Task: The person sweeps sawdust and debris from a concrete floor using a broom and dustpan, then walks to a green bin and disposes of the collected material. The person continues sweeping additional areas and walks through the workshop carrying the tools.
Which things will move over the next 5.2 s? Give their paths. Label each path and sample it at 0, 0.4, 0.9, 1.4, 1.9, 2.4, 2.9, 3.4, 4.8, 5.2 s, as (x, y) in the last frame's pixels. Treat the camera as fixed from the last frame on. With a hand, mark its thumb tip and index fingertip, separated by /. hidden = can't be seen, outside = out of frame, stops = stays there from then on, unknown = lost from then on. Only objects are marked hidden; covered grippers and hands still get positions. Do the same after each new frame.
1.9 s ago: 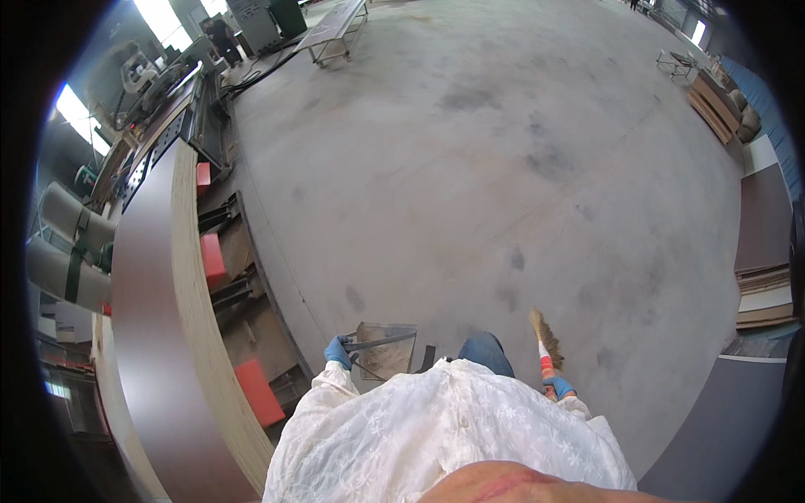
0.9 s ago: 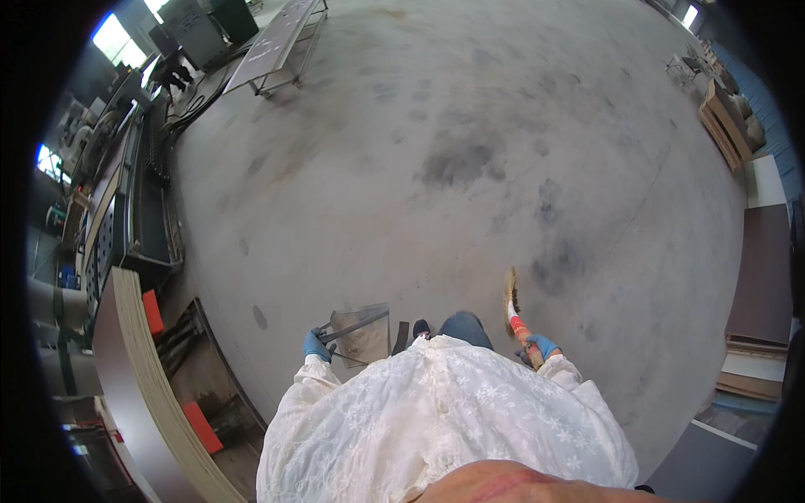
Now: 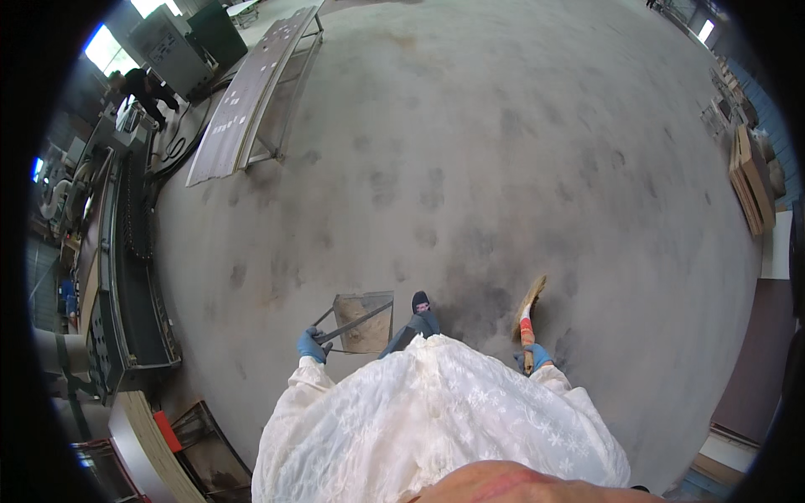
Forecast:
straw broom with red-wrapped handle: (526, 327) (500, 229) (467, 121) (433, 59) (415, 16) (382, 1) outside (365, 3) (399, 13) (387, 14)
long-handled metal dustpan: (360, 322) (358, 200) (351, 94) (349, 47) (346, 24) (343, 19) (346, 17) (356, 20) (365, 13) (366, 14)
left hand: (312, 327)/(315, 328) (308, 198)/(311, 199) (311, 97)/(314, 97) (316, 44)/(317, 45) (317, 23)/(318, 23) (318, 17)/(318, 18) (323, 16)/(324, 16) (332, 15)/(333, 14) (346, 11)/(347, 12) (351, 13)/(351, 15)
right hand: (523, 340)/(516, 351) (498, 225)/(498, 228) (475, 109)/(474, 111) (439, 51)/(442, 51) (403, 18)/(402, 18) (373, 2)/(372, 3) outside (369, 4)/(367, 7) (398, 15)/(400, 18) (388, 12)/(389, 16)

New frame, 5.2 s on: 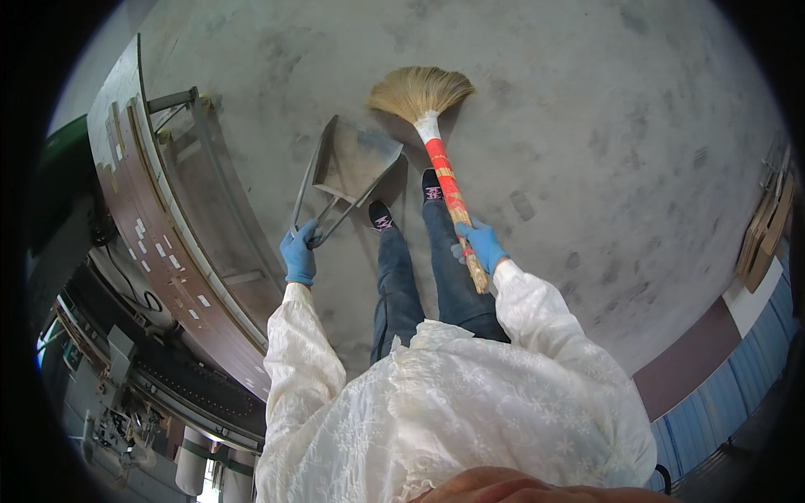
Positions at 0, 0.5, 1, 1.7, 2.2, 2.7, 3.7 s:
straw broom with red-wrapped handle: (440, 161) (504, 95) (457, 115) (425, 158) (447, 139) (390, 195) (382, 195)
long-handled metal dustpan: (352, 165) (363, 153) (365, 140) (357, 148) (349, 157) (336, 173) (322, 186)
left hand: (309, 225)/(312, 225) (332, 190)/(335, 195) (340, 160)/(341, 167) (324, 174)/(327, 179) (319, 181)/(323, 186) (314, 191)/(317, 195) (295, 212)/(300, 216)
right hand: (460, 226)/(459, 218) (523, 193)/(536, 171) (468, 194)/(481, 169) (502, 252)/(498, 222) (477, 225)/(480, 196) (454, 286)/(453, 253) (455, 287)/(451, 256)

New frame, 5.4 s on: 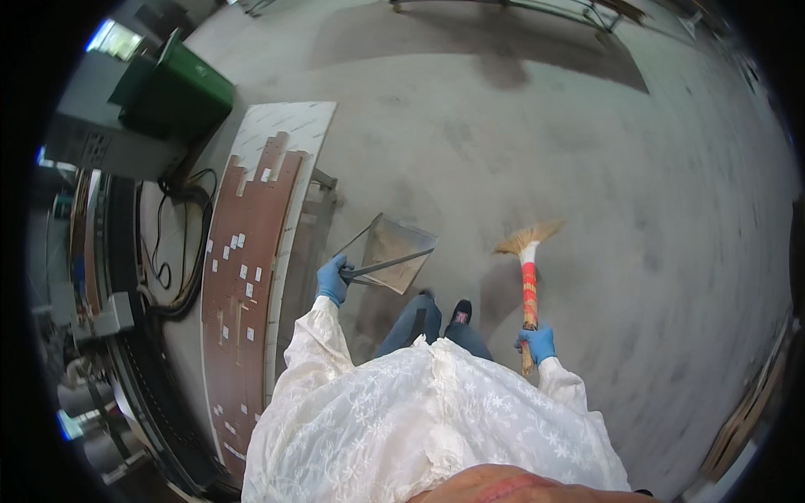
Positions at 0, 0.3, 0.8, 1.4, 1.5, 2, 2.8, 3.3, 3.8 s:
straw broom with red-wrapped handle: (528, 282) (516, 211) (477, 98) (407, 23) (382, 14) (331, 7) (276, 13) (273, 14) (281, 13)
long-handled metal dustpan: (394, 255) (379, 153) (353, 31) outside outside outside (155, 43) (162, 41) (154, 47)
left hand: (341, 259)/(343, 260) (336, 154)/(339, 156) (302, 36)/(305, 39) (233, 10)/(235, 10) (210, 4)/(211, 5) (146, 13)/(146, 14) (138, 41)/(138, 43) (166, 30)/(163, 34) (168, 38)/(167, 41)
right hand: (520, 331)/(526, 323) (519, 242)/(521, 240) (483, 113)/(485, 116) (413, 30)/(415, 33) (387, 18)/(389, 22) (334, 8)/(335, 10) (279, 12)/(282, 14) (277, 13)/(279, 14) (282, 12)/(286, 14)

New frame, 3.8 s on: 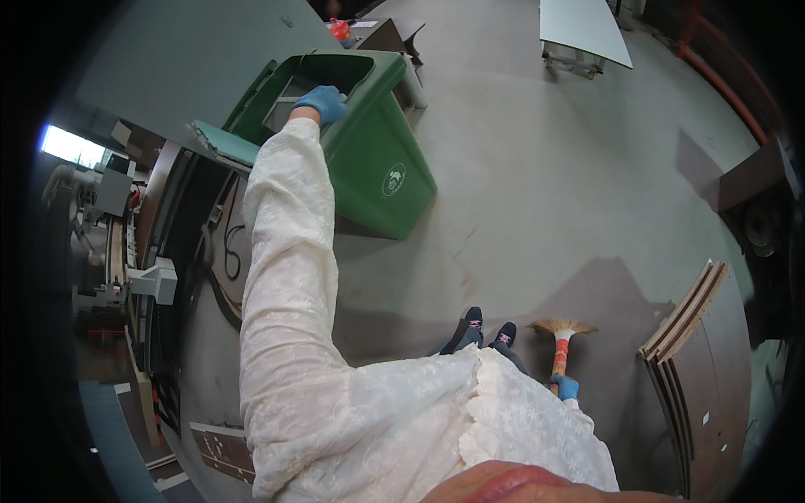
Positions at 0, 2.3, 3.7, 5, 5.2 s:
straw broom with red-wrapped handle: (561, 352) (575, 331) (548, 60) (248, 39) (253, 60)
long-handled metal dustpan: (287, 108) (472, 16) (414, 236) (412, 208) (432, 199)
left hand: (341, 104)/(338, 104) outside (382, 207)/(387, 210) (429, 256)/(434, 249) (474, 252)/(474, 243)
right hand: (555, 378)/(558, 373) (552, 352)/(552, 354) (604, 162)/(587, 153) (305, 28)/(297, 24) (305, 35)/(296, 33)

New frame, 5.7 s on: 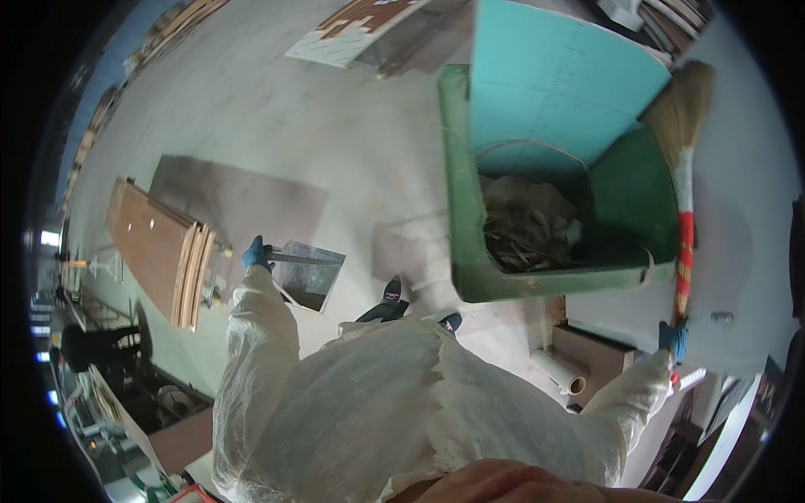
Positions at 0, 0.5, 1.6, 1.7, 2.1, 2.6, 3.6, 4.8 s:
straw broom with red-wrapped handle: (686, 220) (637, 184) hidden hidden hidden hidden hidden hidden
long-handled metal dustpan: (306, 273) (285, 239) (225, 156) (224, 144) (223, 97) (216, 67) (203, 43) (189, 43)
left hand: (258, 235)/(263, 240) (235, 224)/(242, 229) (201, 163)/(206, 162) (200, 151)/(204, 150) (194, 107)/(199, 106) (188, 79)/(193, 79) (183, 53)/(187, 51) (179, 48)/(181, 48)
right hand: (666, 325)/(689, 317) (587, 140)/(610, 112) (282, 66)/(285, 64) (301, 66)/(307, 66) (295, 61)/(301, 65) (259, 29)/(263, 33) (239, 1)/(242, 1) (214, 15)/(214, 15)

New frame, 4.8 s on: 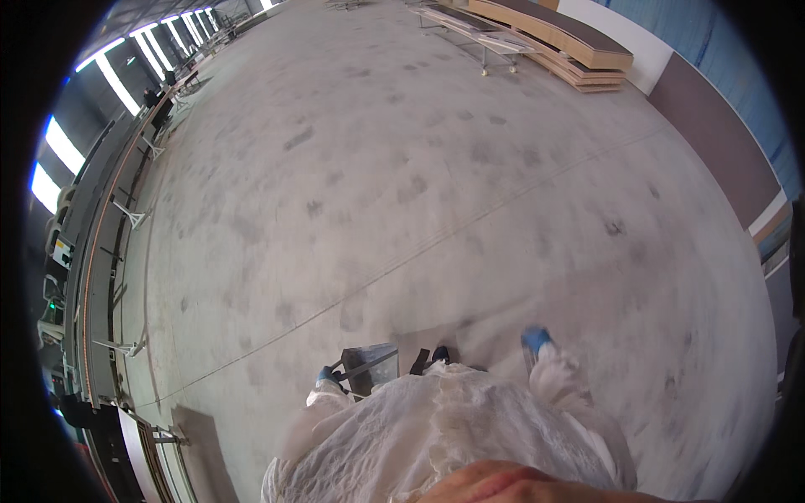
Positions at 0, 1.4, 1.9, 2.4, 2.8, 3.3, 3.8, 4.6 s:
long-handled metal dustpan: (369, 368) (386, 104) (380, 72) (375, 48) (371, 38) (364, 33) (352, 26) (336, 18)
left hand: (325, 362)/(333, 363) (364, 101)/(368, 102) (364, 73)/(368, 74) (365, 47)/(364, 49) (360, 38)/(361, 40) (352, 33)/(353, 34) (343, 25)/(344, 27) (327, 18)/(329, 19)
right hand: (522, 345)/(523, 342) (479, 102)/(481, 103) (430, 40)/(430, 41) (434, 44)/(435, 45) (412, 21)/(413, 22) (407, 22)/(409, 23) (380, 10)/(381, 11) (368, 9)/(370, 10)

